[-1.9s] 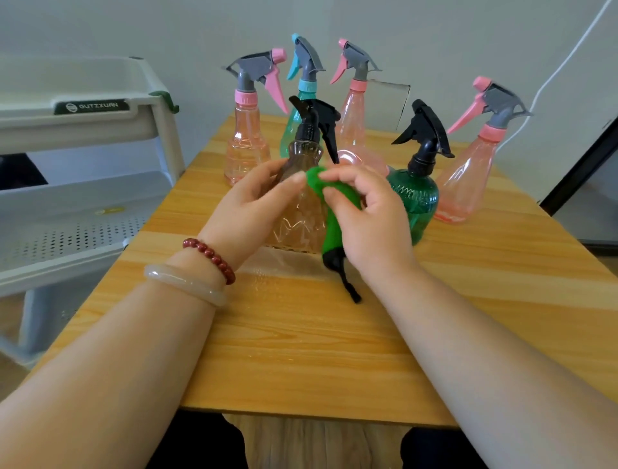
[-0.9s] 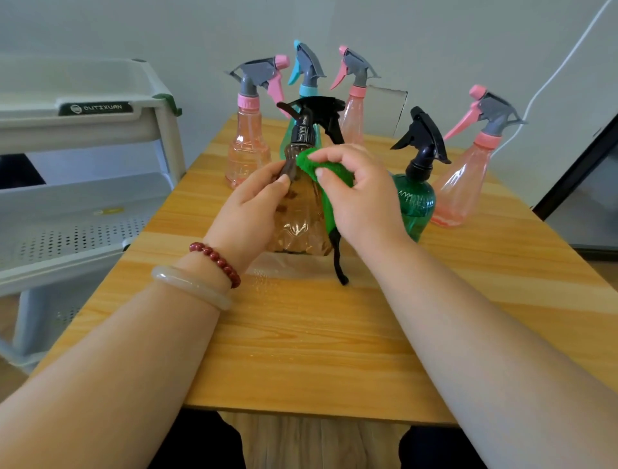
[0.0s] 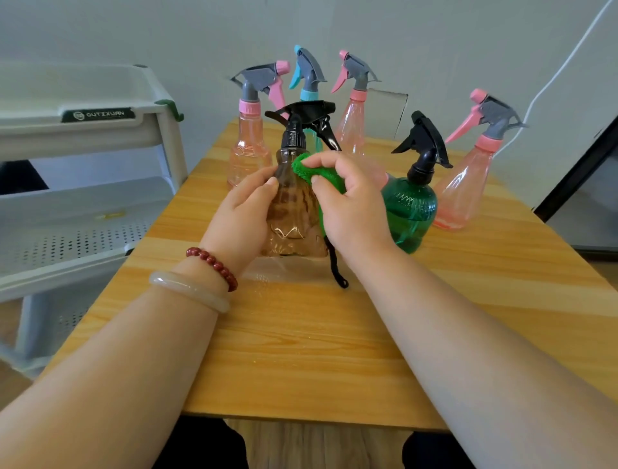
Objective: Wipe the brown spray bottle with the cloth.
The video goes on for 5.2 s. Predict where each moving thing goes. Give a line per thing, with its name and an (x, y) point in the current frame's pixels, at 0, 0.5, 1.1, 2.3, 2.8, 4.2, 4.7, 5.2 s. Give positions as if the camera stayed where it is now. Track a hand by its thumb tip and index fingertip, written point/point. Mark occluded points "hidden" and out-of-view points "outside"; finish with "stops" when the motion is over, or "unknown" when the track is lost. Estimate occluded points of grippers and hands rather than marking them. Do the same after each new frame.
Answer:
brown spray bottle: (293, 195) (291, 193) (297, 198) (300, 199) (299, 198) (299, 199) (308, 195) (306, 187)
green cloth with black trim: (323, 181) (316, 222) (328, 220) (310, 230) (300, 248) (328, 191) (336, 201) (339, 207)
left hand: (276, 175)/(288, 164) (269, 175)/(281, 162) (297, 177)/(306, 174) (298, 176)/(308, 183) (296, 177)/(308, 181) (293, 179)/(303, 172) (327, 213)/(302, 157) (315, 208)/(299, 150)
right hand: (317, 179)/(303, 166) (312, 221)/(296, 219) (319, 214)/(301, 204) (311, 230)/(293, 232) (305, 248)/(288, 255) (319, 178)/(309, 166) (330, 186)/(324, 163) (331, 198)/(317, 182)

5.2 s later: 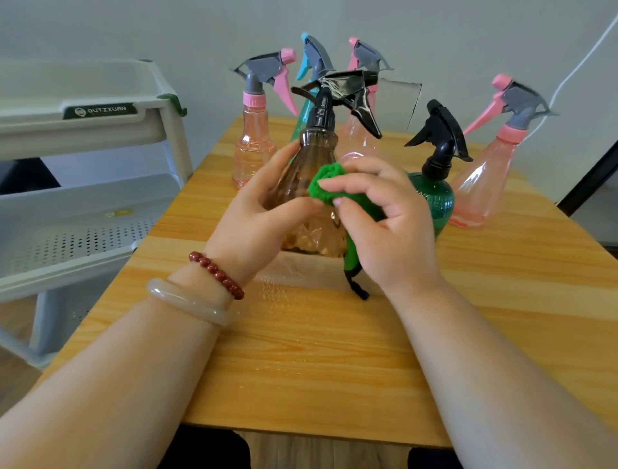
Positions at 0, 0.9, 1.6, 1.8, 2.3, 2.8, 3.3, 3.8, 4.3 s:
brown spray bottle: (312, 184) (322, 195) (316, 184) (302, 174) (299, 176) (291, 173) (306, 169) (306, 165) (308, 169)
green cloth with black trim: (348, 205) (356, 194) (347, 183) (335, 200) (329, 192) (318, 203) (346, 205) (343, 206) (330, 208)
left hand: (321, 205)/(304, 144) (327, 215)/(324, 150) (312, 195)/(305, 148) (298, 178)/(286, 135) (293, 174)/(283, 133) (287, 168)/(276, 137) (302, 169)/(293, 128) (302, 171)/(290, 125) (300, 180)/(300, 132)
right hand: (339, 196)/(324, 178) (347, 188)/(336, 165) (345, 188)/(330, 161) (335, 202)/(320, 177) (331, 197)/(315, 174) (320, 210)/(303, 193) (351, 183)/(332, 159) (338, 192)/(326, 159) (320, 200)/(305, 171)

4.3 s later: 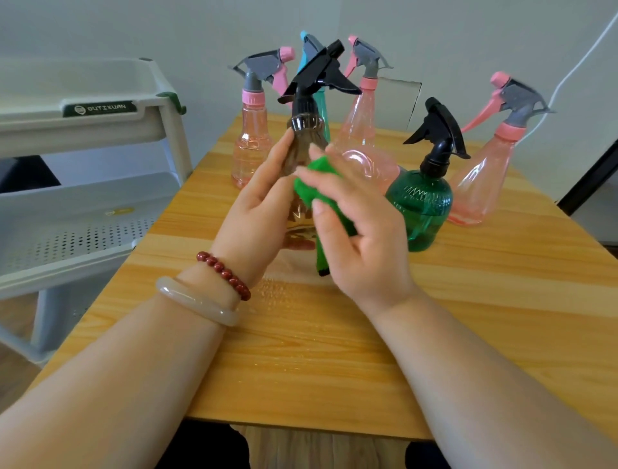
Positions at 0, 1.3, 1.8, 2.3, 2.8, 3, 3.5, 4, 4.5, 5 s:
brown spray bottle: (307, 166) (344, 194) (342, 187) (320, 166) (311, 163) (328, 179) (346, 196) (351, 196) (351, 196) (336, 187)
green cloth with black trim: (328, 205) (377, 174) (369, 187) (365, 191) (355, 192) (365, 185) (384, 181) (392, 182) (386, 186) (373, 190)
left hand: (298, 176)/(299, 129) (344, 210)/(345, 154) (335, 200)/(335, 143) (299, 169)/(306, 130) (323, 174)/(308, 128) (335, 198)/(328, 143) (359, 240)/(350, 165) (361, 245)/(361, 169) (360, 245)/(362, 169) (348, 216)/(337, 153)
right hand: (318, 196)/(303, 168) (378, 161)/(379, 139) (373, 168)/(370, 142) (338, 180)/(349, 143) (336, 180)/(337, 143) (360, 176)/(358, 141) (379, 170)/(381, 150) (398, 162)/(406, 139) (391, 165)/(400, 133) (364, 180)/(362, 153)

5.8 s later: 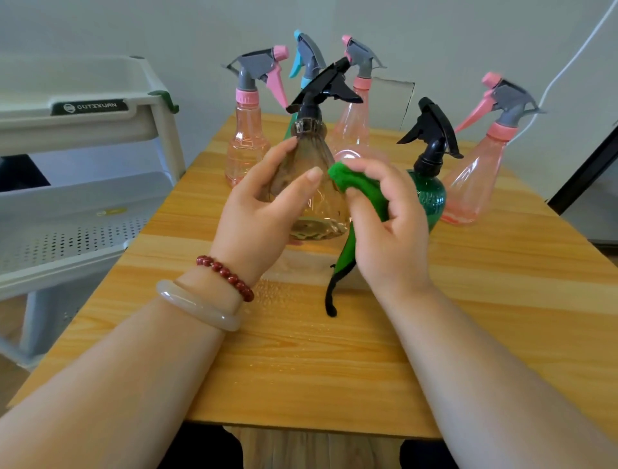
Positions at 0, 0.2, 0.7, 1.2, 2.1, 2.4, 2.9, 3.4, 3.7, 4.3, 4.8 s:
brown spray bottle: (309, 172) (298, 165) (297, 165) (324, 170) (331, 194) (345, 203) (328, 197) (321, 186) (316, 179) (309, 175) (300, 166)
green cloth with black trim: (357, 198) (344, 209) (346, 213) (364, 213) (355, 194) (378, 185) (358, 204) (357, 209) (351, 222) (335, 229) (340, 224)
left hand: (317, 169)/(300, 134) (307, 160)/(289, 128) (303, 162)/(286, 129) (321, 174)/(316, 135) (350, 232)/(331, 157) (353, 240)/(342, 169) (339, 223)/(331, 155) (322, 189)/(316, 146) (303, 173)/(304, 141) (302, 165)/(301, 136) (283, 148)/(286, 129)
right hand: (350, 189)/(343, 164) (335, 198)/(327, 176) (338, 205)/(323, 184) (367, 180)/(354, 144) (348, 174)/(345, 153) (366, 170)/(369, 150) (345, 176)/(343, 156) (341, 181)/(339, 160) (330, 201)/(323, 185) (317, 213)/(309, 199) (343, 185)/(340, 169)

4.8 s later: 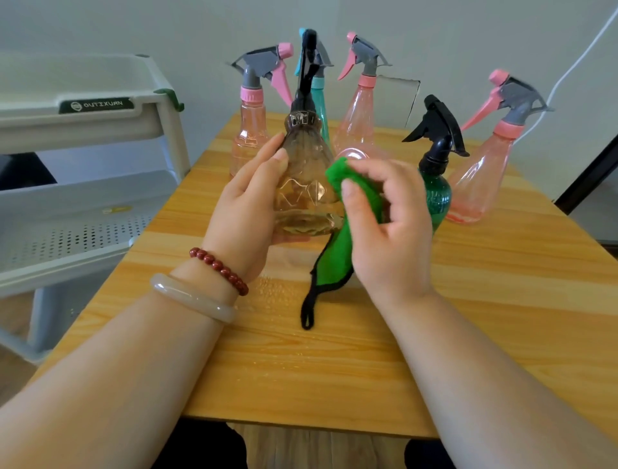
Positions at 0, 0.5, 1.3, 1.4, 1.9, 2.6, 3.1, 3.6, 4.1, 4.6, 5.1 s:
brown spray bottle: (305, 164) (325, 163) (330, 164) (330, 171) (351, 184) (332, 197) (328, 202) (324, 198) (316, 196) (314, 193) (313, 199)
green cloth with black trim: (345, 222) (363, 216) (349, 217) (356, 213) (377, 201) (364, 209) (351, 244) (344, 242) (321, 233) (330, 250) (338, 262)
left hand: (289, 147)/(291, 128) (306, 157)/(313, 124) (304, 167)/(312, 134) (309, 170)/(313, 135) (324, 186)/(335, 145) (347, 244)/(335, 165) (329, 212)/(327, 173) (326, 209)/(323, 177) (321, 207)/(309, 166) (322, 206)/(301, 164) (317, 205)/(300, 158)
right hand: (348, 183)/(345, 167) (371, 168)/(361, 144) (320, 201)/(316, 177) (342, 176)/(343, 151) (363, 161)/(368, 137) (351, 193)/(350, 172) (359, 192)/(368, 186) (357, 192)/(361, 192) (348, 173)/(348, 171) (351, 195)/(343, 196) (351, 213)/(349, 217)

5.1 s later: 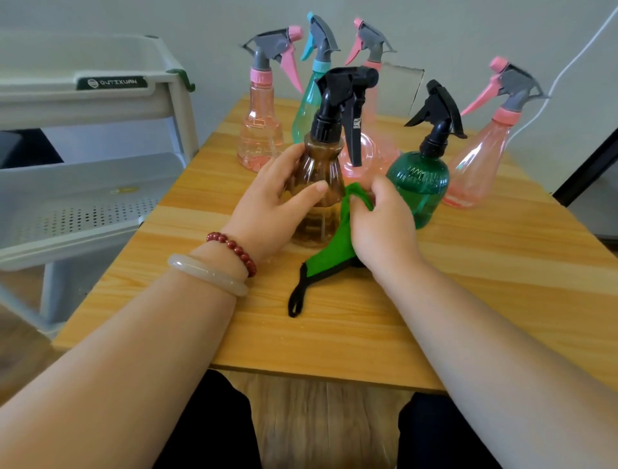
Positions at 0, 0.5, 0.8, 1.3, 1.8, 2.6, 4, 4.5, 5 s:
brown spray bottle: (319, 176) (319, 177) (315, 177) (311, 173) (312, 173) (313, 173) (306, 169) stops
green cloth with black trim: (341, 237) (345, 235) (332, 220) (333, 222) (340, 234) (336, 211) (335, 225) (334, 222) (341, 239)
left hand: (323, 181)/(308, 137) (324, 181)/(308, 148) (310, 179)/(315, 145) (318, 176)/(303, 140) (317, 174)/(306, 138) (319, 174)/(304, 139) (305, 172)/(295, 144) (313, 179)/(300, 146) (320, 182)/(295, 141)
right hand: (354, 191)/(352, 196) (354, 188)/(348, 197) (344, 174)/(333, 155) (340, 180)/(336, 169) (346, 198)/(333, 186) (344, 174)/(336, 163) (333, 184)/(327, 175) (335, 177)/(331, 165) (340, 200)/(334, 189)

